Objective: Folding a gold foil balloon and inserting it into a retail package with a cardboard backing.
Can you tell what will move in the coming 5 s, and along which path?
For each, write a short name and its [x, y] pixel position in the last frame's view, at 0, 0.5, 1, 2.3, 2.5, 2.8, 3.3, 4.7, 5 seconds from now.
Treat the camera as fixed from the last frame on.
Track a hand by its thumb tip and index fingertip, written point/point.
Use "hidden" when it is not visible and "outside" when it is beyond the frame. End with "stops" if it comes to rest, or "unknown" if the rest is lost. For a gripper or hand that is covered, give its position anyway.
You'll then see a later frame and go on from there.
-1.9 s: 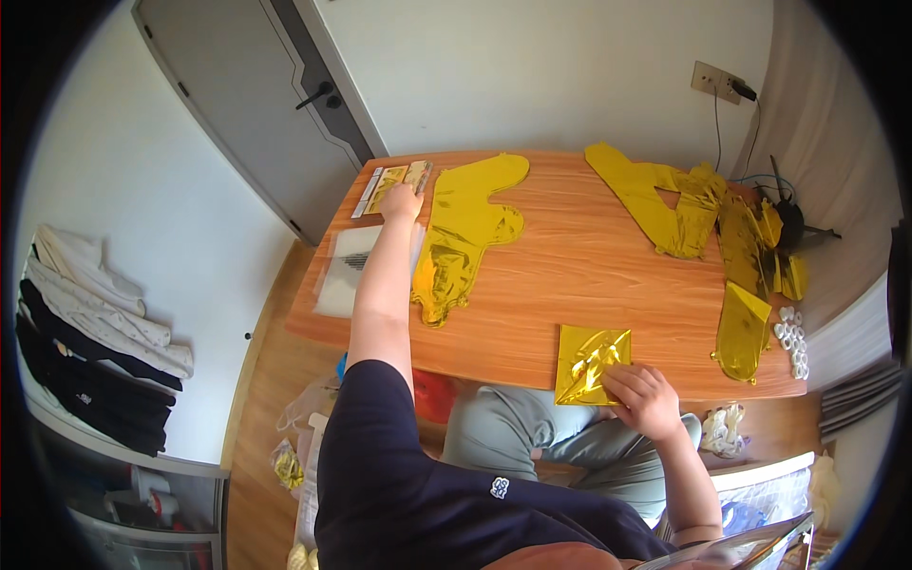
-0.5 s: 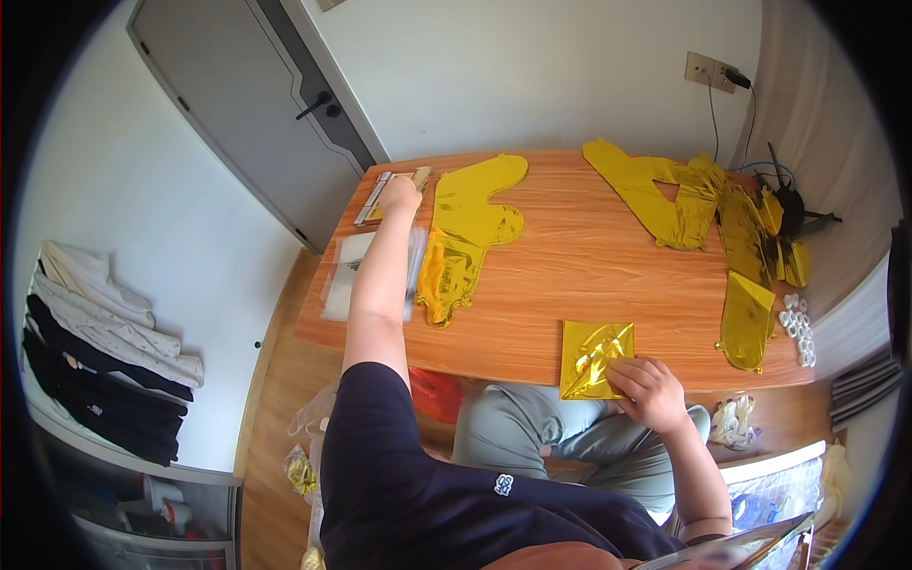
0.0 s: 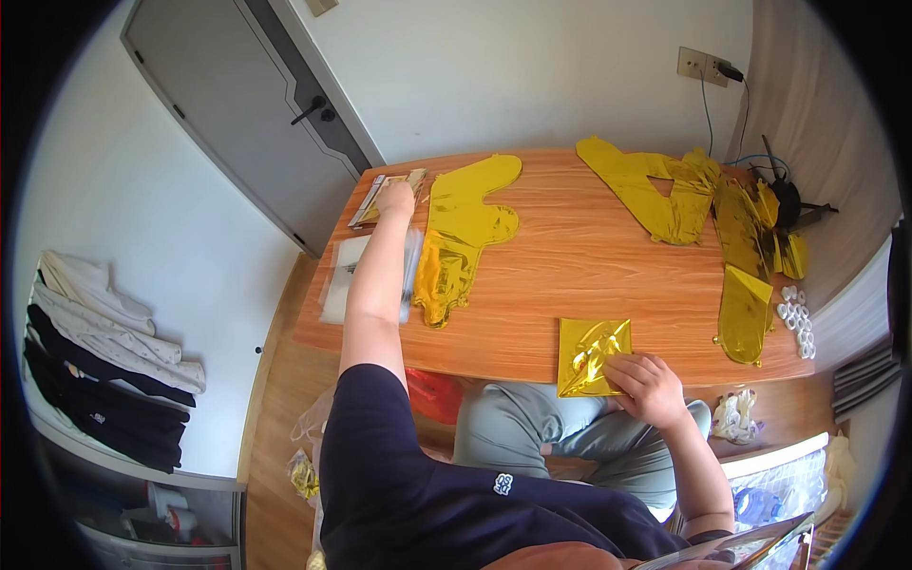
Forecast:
folded gold foil balloon: [594, 356] [594, 356] [594, 356] [594, 357] [597, 360] [640, 396] [674, 470] [607, 331] [599, 336]
cardboard backing card: [389, 197] [391, 192] [438, 129] [447, 137] [546, 221] [579, 282] [601, 330] stops
left hand: [403, 191]/[402, 193] [395, 188]/[396, 190] [402, 124]/[394, 124] [405, 124]/[402, 130] [484, 202]/[481, 208] [553, 259]/[536, 237] [771, 310]/[769, 302] [551, 356]/[548, 312] [577, 335]/[583, 295]
right hand: [617, 391]/[609, 367] [618, 393]/[609, 369] [608, 395]/[600, 367] [609, 394]/[601, 368] [606, 388]/[594, 369] [636, 417]/[632, 406] [680, 472]/[665, 469] [629, 303]/[619, 306] [618, 304]/[614, 307]

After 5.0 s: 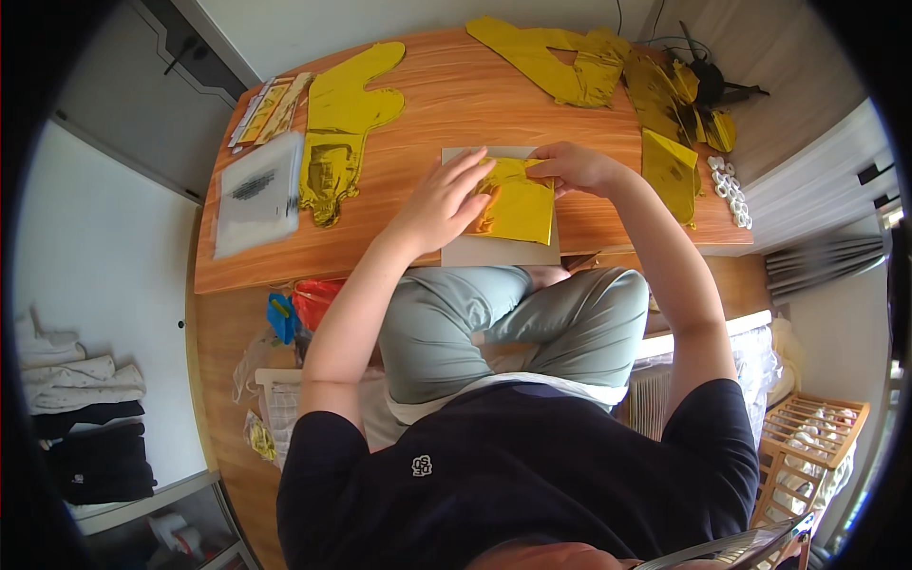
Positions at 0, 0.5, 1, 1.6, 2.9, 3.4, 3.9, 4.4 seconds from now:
left hand: [487, 204]/[487, 161] [500, 223]/[500, 173] [478, 235]/[484, 166] [473, 248]/[485, 168] [474, 231]/[469, 175] [467, 224]/[454, 158] [490, 237]/[480, 170] [472, 248]/[479, 165]
right hand: [527, 169]/[524, 174] [513, 202]/[511, 171] [507, 218]/[507, 171] [508, 225]/[508, 170] [484, 250]/[488, 177] [483, 252]/[488, 178] [481, 248]/[487, 175] [484, 230]/[485, 169]

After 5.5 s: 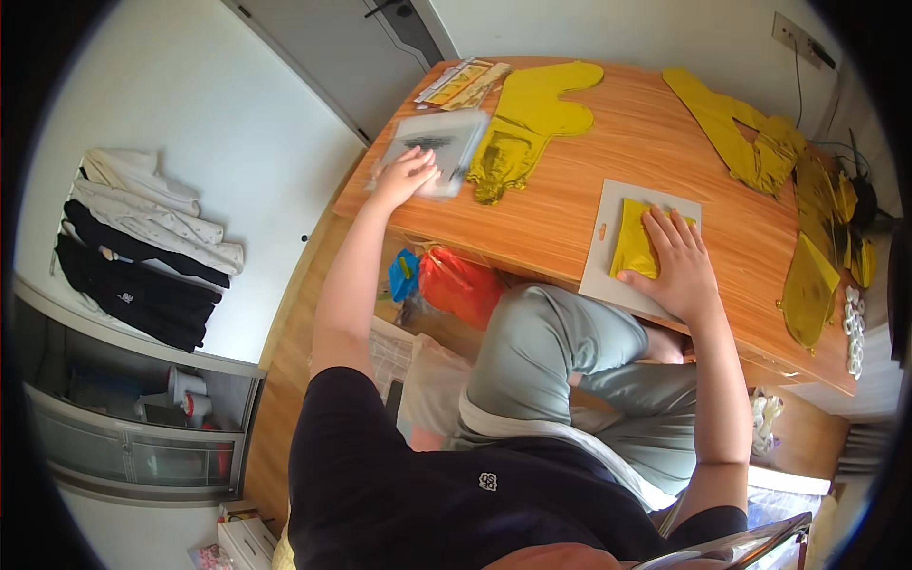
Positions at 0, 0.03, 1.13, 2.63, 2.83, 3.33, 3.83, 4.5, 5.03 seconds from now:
folded gold foil balloon: [653, 242] [653, 242] [653, 242] [659, 233] [659, 236] [658, 246] [652, 238] [655, 243] [618, 235]
cardboard backing card: [643, 249] [643, 249] [643, 249] [651, 238] [650, 241] [648, 248] [643, 242] [648, 245] [613, 232]
clear plastic packaging bag: [429, 154] [418, 152] [505, 228] [559, 227] [563, 227] [565, 217] [573, 215] [581, 223] hidden
left hand: [439, 168]/[439, 155] [431, 165]/[432, 153] [555, 222]/[539, 190] [617, 232]/[601, 187] [624, 236]/[609, 188] [618, 219]/[615, 184] [623, 220]/[621, 185] [616, 273]/[621, 213] [571, 249]/[585, 209]
right hand: [629, 280]/[658, 217] [624, 277]/[652, 213] [622, 273]/[654, 213] [625, 251]/[667, 203] unknown

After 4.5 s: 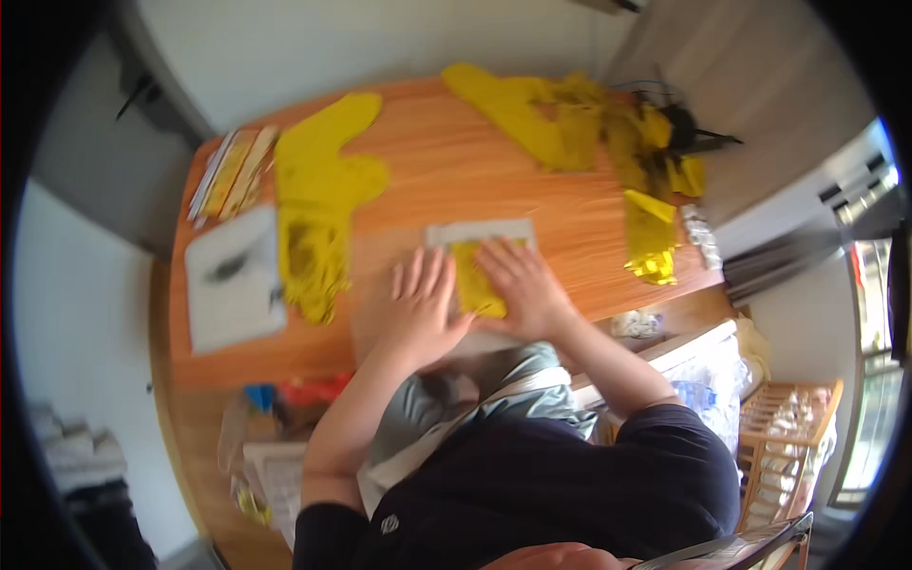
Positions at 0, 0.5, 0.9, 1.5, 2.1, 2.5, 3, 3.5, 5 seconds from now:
folded gold foil balloon: [490, 278] [438, 277] [440, 271] [444, 259] [501, 277] [504, 282] [478, 287] [482, 289] [438, 303]
cardboard backing card: [483, 281] [433, 276] [469, 228] [441, 252] [492, 282] [500, 283] [473, 290] [476, 293] [433, 305]
clear plastic packaging bag: [409, 289] hidden hidden hidden [425, 290] [430, 294] [429, 299] stops
left hand: [464, 317]/[442, 260] [408, 312]/[400, 265] [430, 263]/[427, 217] [423, 291]/[415, 250] [488, 302]/[462, 249] [498, 310]/[469, 255] [499, 316]/[470, 260] [490, 307]/[464, 253] [480, 322]/[464, 258]
right hand: [473, 322]/[478, 253] [425, 321]/[430, 254] [468, 295]/[480, 249] [418, 296]/[423, 235] [481, 324]/[485, 252] [511, 283]/[517, 234] [493, 279]/[497, 240] [520, 315]/[518, 273] [490, 334]/[481, 304]

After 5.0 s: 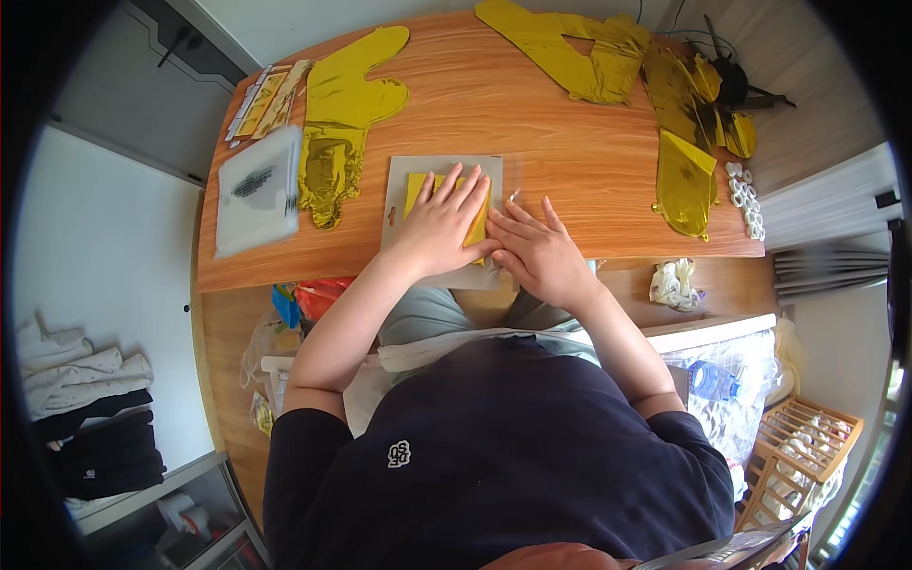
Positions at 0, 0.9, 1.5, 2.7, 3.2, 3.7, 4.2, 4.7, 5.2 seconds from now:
folded gold foil balloon: [447, 218] [473, 213] [494, 225] [489, 219] [492, 220] [497, 228] stops
cardboard backing card: [443, 219] [469, 215] [491, 225] [485, 220] [489, 221] stops
clear plastic packaging bag: [446, 219] [473, 219] [493, 228] [488, 224] [493, 225] stops
left hand: [493, 245]/[483, 176] [521, 243]/[529, 197] [517, 235]/[519, 178] [538, 255]/[536, 191] [539, 244]/[532, 193] [544, 261]/[536, 197] [497, 202]/[482, 156] [522, 225]/[531, 190] [523, 230]/[533, 187]
right hand: [495, 256]/[492, 224] [684, 214]/[682, 206] [737, 153]/[738, 158] [631, 252]/[636, 252] [614, 261]/[620, 264] [569, 238]/[574, 234] [569, 253]/[581, 250] [530, 290]/[528, 260] [521, 295]/[516, 262]

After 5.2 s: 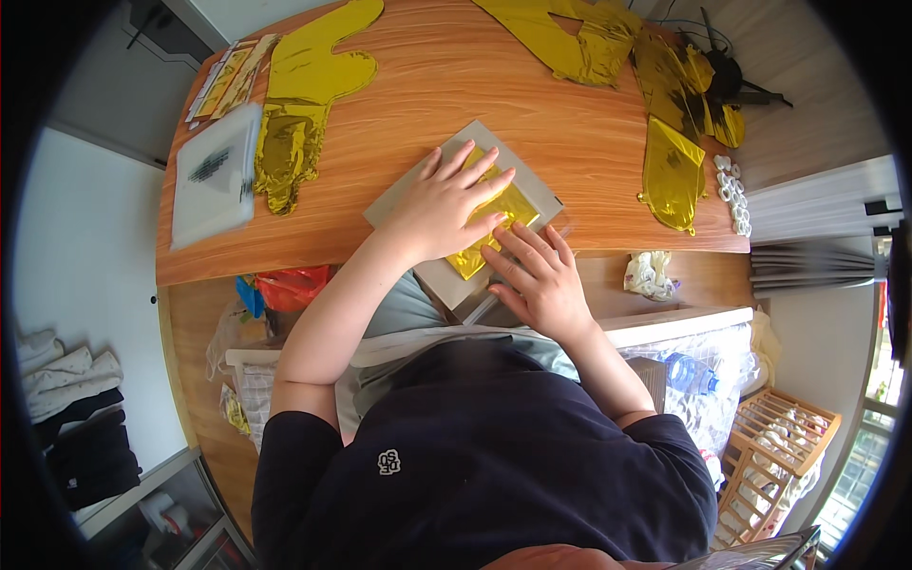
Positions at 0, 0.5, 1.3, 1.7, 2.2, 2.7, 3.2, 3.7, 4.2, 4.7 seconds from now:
thin adhesive liner strip: hidden hidden hidden hidden hidden [499, 287] [510, 274] [501, 275] [696, 270] hidden
left hand: [497, 216]/[509, 170] [495, 218]/[508, 164] [500, 227]/[510, 168] [499, 252]/[508, 168] [445, 272]/[485, 170] [402, 309]/[414, 323] [438, 290]/[458, 312] [434, 283]/[453, 306] [390, 283]/[412, 308] [406, 295]/[405, 260]
right hand: [493, 287]/[488, 251] [502, 272]/[517, 226] [510, 263]/[516, 230] [504, 262]/[505, 230] [504, 269]/[504, 230] [498, 253]/[506, 232] [458, 317]/[452, 307] [454, 317]/[450, 306] [729, 283]/[724, 296] [523, 284]/[524, 249]

